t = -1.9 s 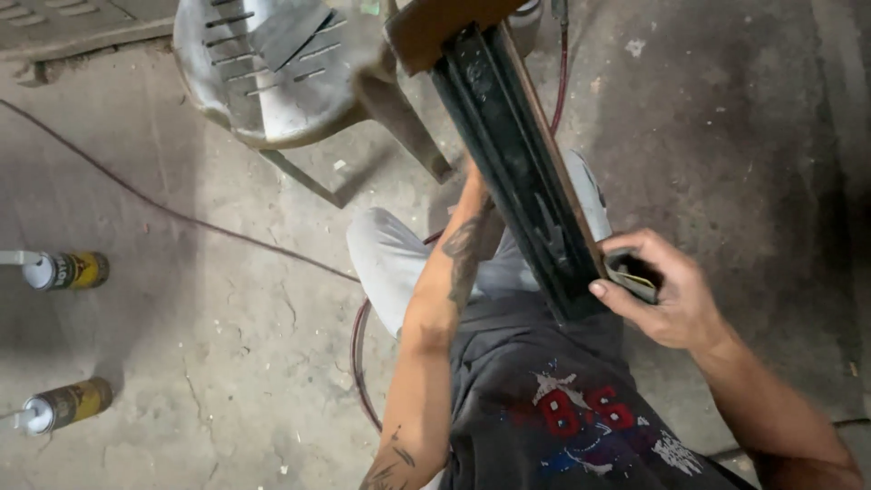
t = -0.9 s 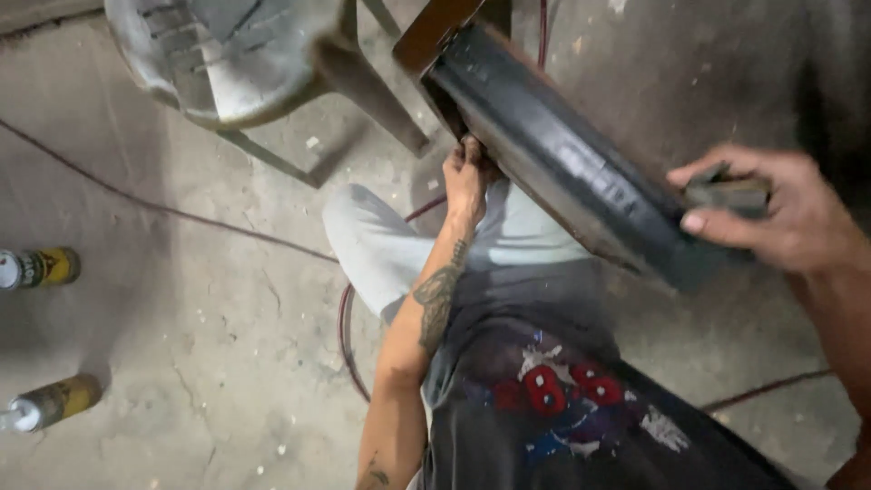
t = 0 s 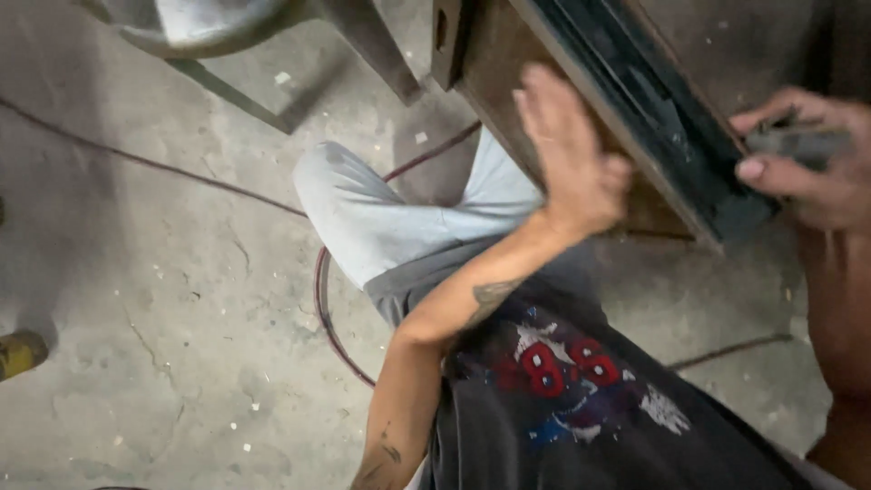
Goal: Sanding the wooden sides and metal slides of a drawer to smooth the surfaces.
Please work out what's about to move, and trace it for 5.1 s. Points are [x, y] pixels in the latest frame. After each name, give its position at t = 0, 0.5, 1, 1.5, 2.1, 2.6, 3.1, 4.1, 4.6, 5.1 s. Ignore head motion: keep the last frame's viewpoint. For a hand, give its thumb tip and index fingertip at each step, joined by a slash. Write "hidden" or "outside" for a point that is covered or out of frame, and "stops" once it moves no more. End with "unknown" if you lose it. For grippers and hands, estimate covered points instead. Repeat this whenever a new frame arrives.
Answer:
brown wooden drawer with metal slides: [606, 102] [574, 90] [543, 81] [609, 68] [571, 167] [545, 181] [549, 187] [546, 184] [580, 184] [553, 204]
folded gray sandpaper: [796, 143] [768, 114] [754, 102] [820, 22] [725, 32] [783, 132] [642, 140] [655, 135] [535, 173] [566, 158]
left hand: [612, 160]/[559, 93] [605, 229]/[626, 204] [598, 219]/[607, 178] [474, 4]/outside [461, 71]/[454, 41] [463, 99]/[455, 80] [467, 130]/[431, 99] [471, 130]/[436, 95] [485, 137]/[448, 98] [486, 137]/[447, 99]
right hand: [739, 153]/[740, 121] [713, 146]/[707, 110] [702, 135]/[690, 97] [799, 68]/[767, 20] [705, 62]/[674, 55] [712, 154]/[772, 95] [624, 164]/[631, 123] [637, 180]/[644, 130] [522, 193]/[516, 151] [551, 177]/[528, 148]

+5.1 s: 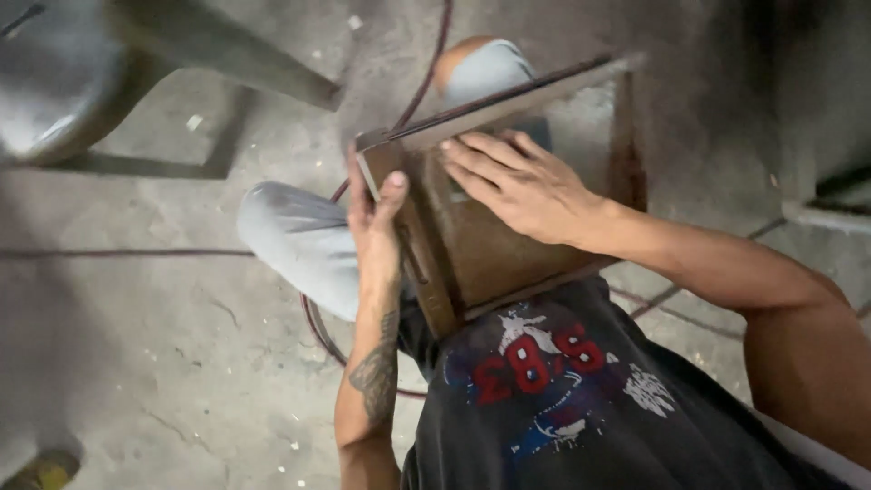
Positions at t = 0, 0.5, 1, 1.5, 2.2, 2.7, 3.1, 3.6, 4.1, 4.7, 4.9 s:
brown wooden drawer with metal slides: [497, 211] [497, 195] [497, 191] [504, 190] [547, 194] [526, 197] [558, 98] [497, 123] [487, 159] [479, 184] [505, 176]
folded gray sandpaper: [497, 157] [592, 113] [590, 114] [631, 91] [507, 155] [641, 87] [639, 98] [633, 122] [459, 241] [451, 258] [566, 195]
left hand: [403, 170]/[353, 135] [399, 172]/[353, 138] [402, 170]/[355, 134] [405, 183]/[368, 150] [433, 190]/[367, 137] [443, 183]/[373, 123] [418, 232]/[228, 108] [405, 226]/[242, 150] [420, 252]/[261, 167] [417, 297]/[298, 158] [408, 290]/[297, 135]
right hand: [488, 180]/[454, 159] [590, 157]/[588, 113] [585, 167]/[581, 120] [643, 126]/[643, 63] [504, 183]/[440, 149] [652, 109]/[641, 22] unknown

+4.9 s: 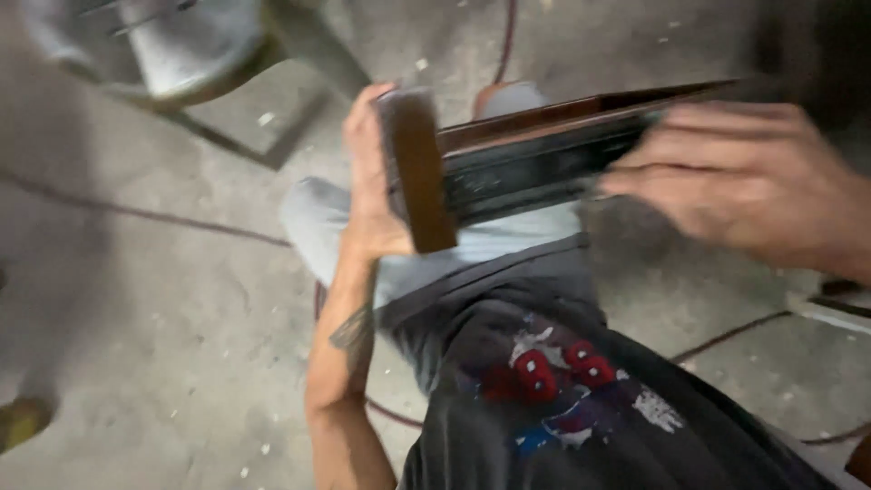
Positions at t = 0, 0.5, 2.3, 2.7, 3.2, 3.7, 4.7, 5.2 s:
brown wooden drawer with metal slides: [551, 157] [540, 166] [528, 161] [539, 161] [524, 166] [515, 156] [537, 154] [586, 126]
folded gray sandpaper: [596, 186] [786, 164] [817, 144] [785, 146] [794, 146] [864, 130] [852, 174] [668, 196]
left hand: [451, 240]/[397, 96] [370, 131]/[372, 98] [314, 113]/[363, 91] [326, 105]/[377, 86] [319, 104]/[367, 85] [309, 97]/[365, 81] [442, 220]/[373, 93] [464, 211]/[371, 78]
right hand: [646, 193]/[609, 185] [827, 187]/[800, 160] [812, 166]/[809, 118] [820, 147]/[816, 140] [816, 146]/[817, 139] [828, 176]/outside [839, 196]/[819, 139] [700, 210]/[662, 154]

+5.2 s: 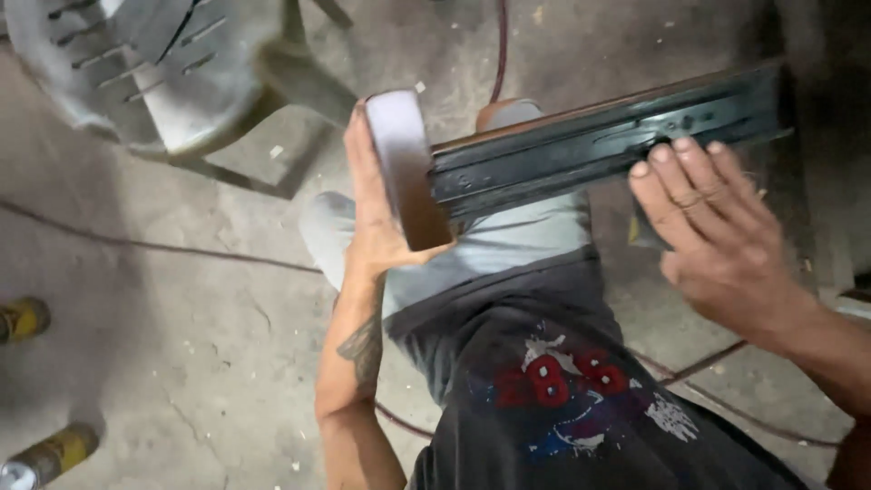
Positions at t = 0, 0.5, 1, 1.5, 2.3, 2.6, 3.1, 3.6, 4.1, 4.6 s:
brown wooden drawer with metal slides: [565, 150] [546, 142] [558, 142] [566, 137] [556, 188] [549, 194] [555, 168] [567, 166] [580, 167] [558, 176]
folded gray sandpaper: [653, 211] [596, 204] [582, 220] [583, 240] [522, 256] [522, 256] [509, 227] [512, 217] [600, 195] [678, 175]
left hand: [457, 237]/[357, 124] [455, 239]/[346, 128] [481, 242]/[368, 134] [482, 235]/[371, 131] [477, 249]/[386, 182] [482, 269]/[399, 177] [487, 249]/[411, 130] [487, 241]/[395, 118] [466, 254]/[395, 119] [465, 240]/[380, 122]
right hand: [688, 222]/[642, 172] [603, 210]/[572, 181] [583, 225]/[533, 192] [561, 224]/[529, 208] [538, 256]/[522, 251] [542, 265]/[514, 252] [529, 244]/[511, 223] [530, 230]/[518, 216] [836, 129]/[845, 141] [705, 195]/[689, 175]

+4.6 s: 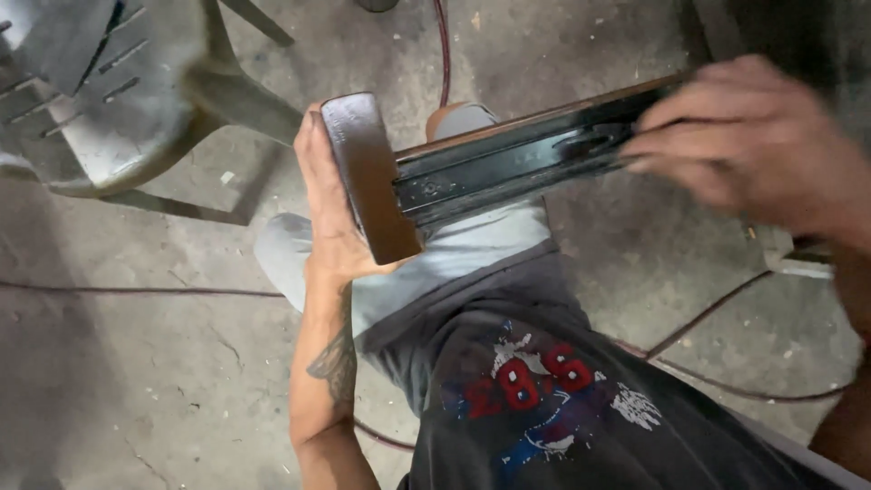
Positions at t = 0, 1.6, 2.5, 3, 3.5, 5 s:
brown wooden drawer with metal slides: [504, 163] [461, 185] [454, 172] [460, 192] [471, 198] [477, 195]
folded gray sandpaper: [619, 152] [757, 135] [741, 128] [773, 142] [731, 163] [695, 143]
left hand: [421, 238]/[316, 125] [260, 136]/[306, 125] [265, 122]/[308, 106] [280, 138]/[317, 138] [262, 150]/[317, 122] [279, 145]/[326, 120]
right hand: [646, 169]/[629, 151] [753, 158]/[735, 143] [727, 167]/[719, 155] [768, 172]/[767, 148] [735, 187]/[713, 171] [714, 159]/[733, 141]

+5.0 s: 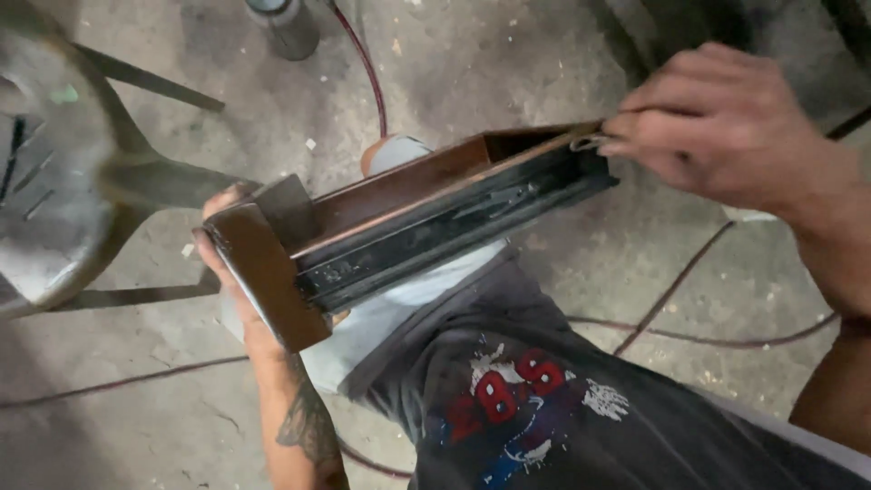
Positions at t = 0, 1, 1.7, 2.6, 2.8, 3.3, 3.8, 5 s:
brown wooden drawer with metal slides: [411, 229] [398, 235] [415, 181] [426, 190] [418, 200] [395, 193] [424, 218] [405, 230]
folded gray sandpaper: [592, 142] [388, 230] [624, 79] [553, 84] [479, 127] [453, 143] [704, 70] [693, 112]
left hand: [198, 231]/[244, 193] [374, 299]/[235, 202] [331, 283]/[172, 185] [344, 299]/[194, 185] [361, 295]/[214, 175] [355, 285]/[209, 175] [314, 280]/[194, 209] [198, 218]/[256, 192]
right hand: [613, 153]/[625, 134] [401, 201]/[415, 205] [606, 132]/[636, 5] [592, 79]/[550, 69] [466, 125]/[549, 121] [471, 145]/[479, 124] [710, 65]/[687, 5] [664, 143]/[647, 64]

